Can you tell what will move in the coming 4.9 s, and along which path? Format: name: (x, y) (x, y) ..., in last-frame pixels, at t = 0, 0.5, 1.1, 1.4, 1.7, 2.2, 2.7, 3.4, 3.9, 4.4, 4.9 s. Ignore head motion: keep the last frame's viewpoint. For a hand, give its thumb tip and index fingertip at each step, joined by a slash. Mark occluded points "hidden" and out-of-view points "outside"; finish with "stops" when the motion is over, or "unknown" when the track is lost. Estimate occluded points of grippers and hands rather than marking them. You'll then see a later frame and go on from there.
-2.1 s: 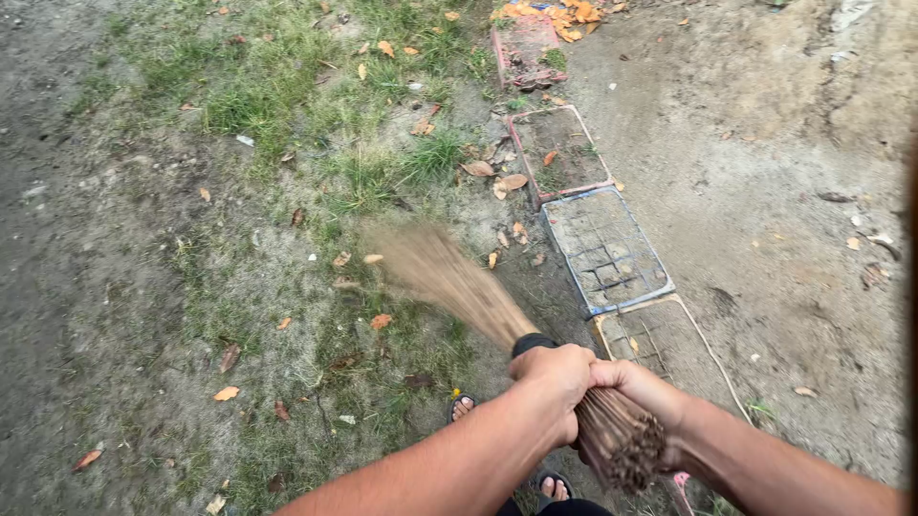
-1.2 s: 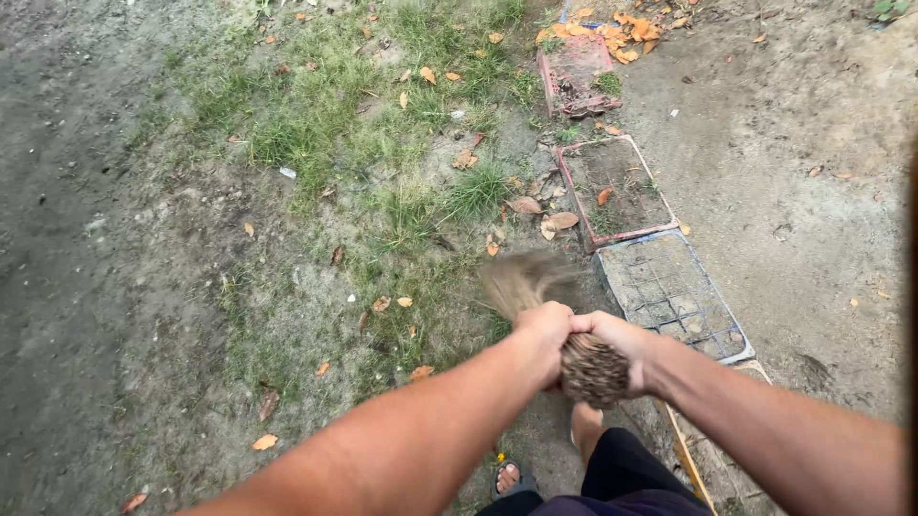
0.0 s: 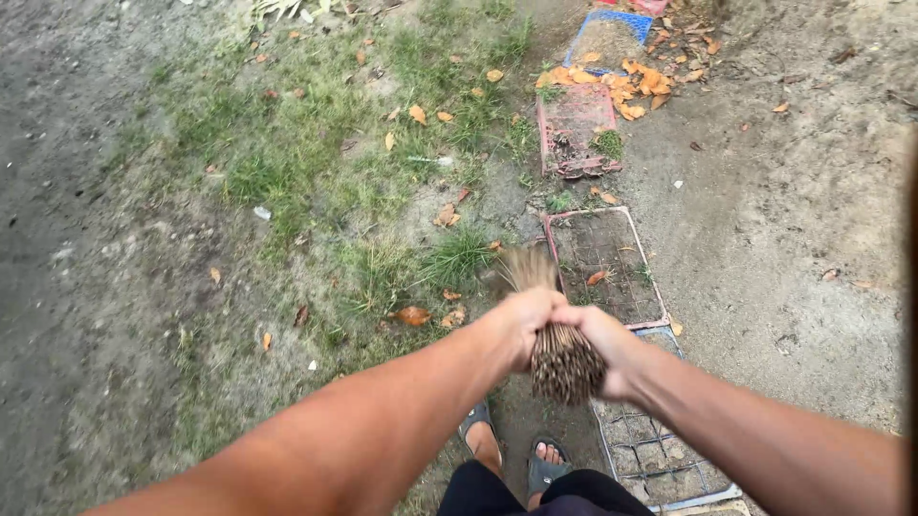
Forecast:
stick broom with black band: (551, 322) (509, 352) (448, 363) (423, 354) (418, 373) (433, 363) (402, 370) (340, 363) (441, 243) (480, 190) (512, 164)
left hand: (569, 306)/(576, 312) (536, 339)/(545, 346) (469, 343)/(481, 348) (465, 341)/(467, 352) (445, 348)/(456, 354) (437, 342)/(449, 351) (417, 365)/(431, 370) (359, 336)/(366, 338) (457, 249)/(466, 254) (507, 206)/(509, 212) (543, 176)/(547, 183)
right hand: (553, 318)/(535, 332) (513, 350)/(502, 363) (458, 366)/(451, 394) (463, 370)/(461, 399) (431, 373)/(428, 396) (420, 363)/(407, 385) (401, 390)/(390, 402) (347, 356)/(350, 375) (424, 252)/(411, 266) (487, 199)/(473, 200) (531, 160)/(519, 173)

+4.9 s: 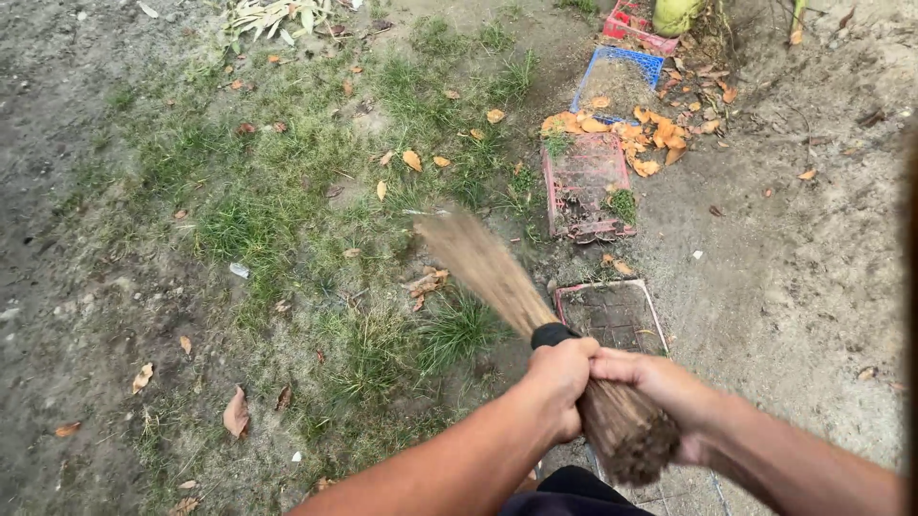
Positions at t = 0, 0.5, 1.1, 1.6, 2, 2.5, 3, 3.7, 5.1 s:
stick broom with black band: (552, 338) (605, 310) (611, 318) (419, 316) (418, 283) (406, 321) (486, 334) (509, 288) (480, 148)
left hand: (589, 348)/(592, 353) (649, 326)/(641, 339) (669, 326)/(674, 336) (466, 305)/(467, 323) (428, 277)/(437, 286) (410, 293)/(420, 303) (488, 287)/(511, 296) (539, 287)/(551, 290) (515, 151)/(517, 164)
right hand: (584, 360)/(565, 368) (643, 338)/(624, 353) (662, 336)/(650, 353) (465, 317)/(461, 347) (406, 284)/(394, 301) (387, 305)/(374, 316) (480, 314)/(481, 350) (524, 300)/(520, 314) (504, 150)/(492, 166)

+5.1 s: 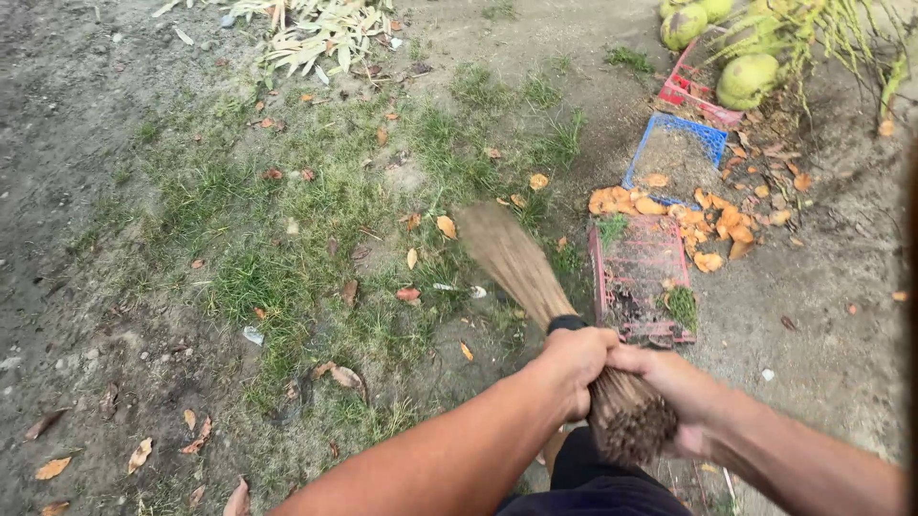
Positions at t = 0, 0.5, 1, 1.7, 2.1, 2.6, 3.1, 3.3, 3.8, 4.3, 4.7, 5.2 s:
stick broom with black band: (564, 328) (596, 232) (496, 215) (472, 203) (397, 283) (388, 283) (360, 251) (349, 272) (408, 183) (421, 76) (349, 69) (352, 37)
left hand: (608, 337)/(606, 346) (630, 248)/(623, 260) (534, 202)/(534, 217) (495, 216)/(497, 222) (445, 251)/(453, 262) (394, 265)/(407, 269) (373, 243)/(389, 246) (382, 243)/(391, 244) (406, 170)/(412, 173) (453, 78)/(461, 87) (377, 65)/(391, 67) (369, 50)/(374, 51)
right hand: (603, 354)/(585, 370) (630, 247)/(610, 259) (538, 211)/(534, 234) (487, 215)/(475, 211) (432, 261)/(442, 291) (374, 272)/(367, 289) (359, 254)/(360, 269) (373, 248)/(395, 273) (389, 167)/(380, 181) (431, 65)/(421, 87) (361, 62)/(364, 85) (330, 21)/(327, 36)

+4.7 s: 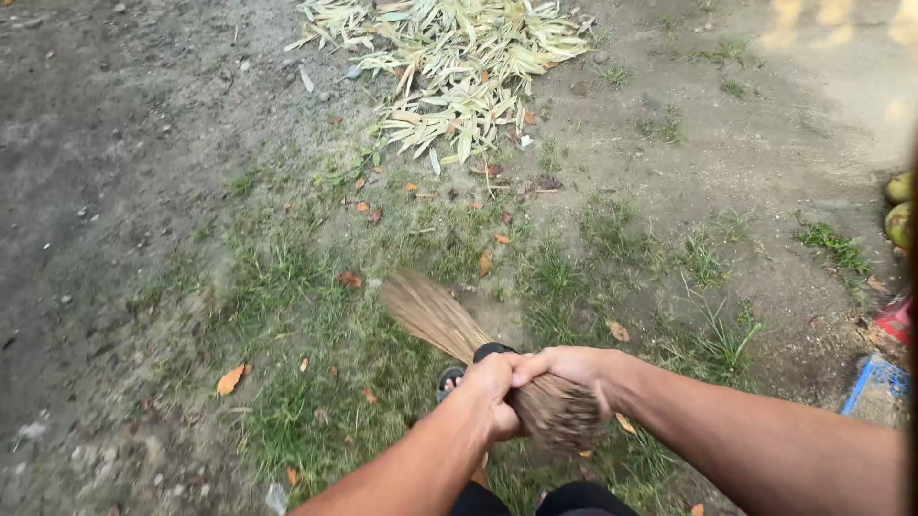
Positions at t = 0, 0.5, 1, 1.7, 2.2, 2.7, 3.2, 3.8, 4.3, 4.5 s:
stick broom with black band: (492, 358) (502, 272) (442, 210) (602, 153) (579, 150) (603, 117) (563, 46) (581, 33) (631, 8) outside
pile of long pale green leaves: (456, 60) (456, 60) (456, 60) (456, 60) (456, 60) (456, 60) (456, 60) outside outside outside
left hand: (536, 361)/(558, 368) (518, 276)/(526, 284) (484, 215)/(497, 216) (631, 164)/(639, 172) (606, 153)/(616, 156) (610, 130)/(617, 133) (590, 49)/(598, 64) (600, 30)/(611, 30) (634, 17)/(643, 18) outside
right hand: (517, 377)/(510, 402) (480, 264)/(469, 282) (465, 209)/(456, 227) (624, 148)/(603, 158) (614, 138)/(602, 153) (592, 109)/(585, 122) (585, 22)/(578, 52) (603, 18)/(590, 38) outside/(626, 6) outside/(609, 2)

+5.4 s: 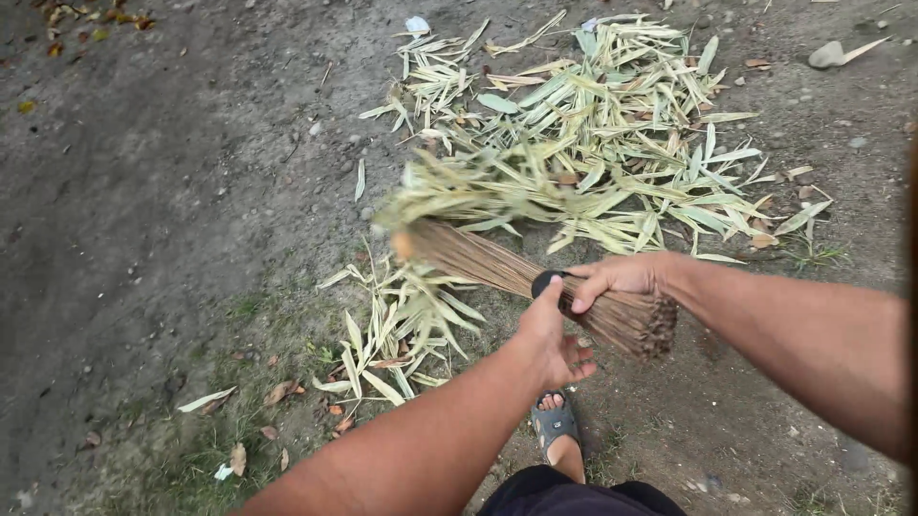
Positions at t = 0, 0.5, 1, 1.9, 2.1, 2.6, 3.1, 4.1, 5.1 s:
stick broom with black band: (548, 287) (852, 358) (865, 299) outside outside (828, 353) (889, 301) outside (861, 8)
pile of long pale green leaves: (545, 165) (495, 152) (585, 131) (570, 154) (533, 189) (533, 189) (574, 162) (693, 9) outside
left hand: (560, 283)/(567, 318) (857, 401)/(829, 402) (818, 273)/(782, 294) (852, 279)/(818, 309) (852, 312)/(813, 360) (841, 338)/(860, 354) (901, 300)/(880, 321) outside (877, 20)/(885, 24)
right hand: (578, 307)/(551, 293) (882, 385)/(851, 399) (895, 325)/(850, 313) outside outside (833, 366)/(815, 373) outside/(869, 304) outside outside/(855, 10)

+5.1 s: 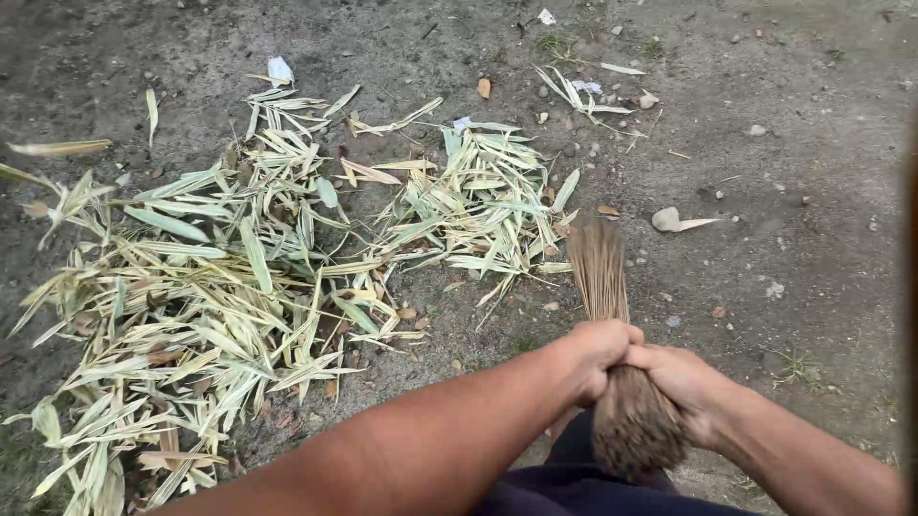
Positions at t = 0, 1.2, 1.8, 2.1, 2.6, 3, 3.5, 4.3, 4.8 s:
stick broom with black band: (614, 341) (670, 195) (679, 131) (696, 149) (753, 134) (742, 90) (783, 29) (796, 48) (870, 124)
pile of long pale green leaves: (251, 280) (409, 100) outside stops
small gray stone: (666, 219) (666, 219) (666, 219) (666, 219) (666, 219) (666, 219) (701, 176) (830, 19) (870, 6)
left hand: (639, 343)/(644, 350) (715, 196)/(724, 199) (714, 146)/(723, 152) (699, 151)/(704, 161) (766, 151)/(772, 155) (782, 81)/(766, 100) (811, 28)/(810, 45) (826, 47)/(824, 65) (859, 145)/(860, 159)
right hand: (612, 352)/(595, 360) (719, 198)/(687, 207) (700, 138)/(676, 142) (702, 115)/(677, 131) (761, 108)/(740, 117) (769, 104)/(745, 114) (806, 22)/(778, 49) (824, 35)/(793, 59) (893, 96)/(868, 103)

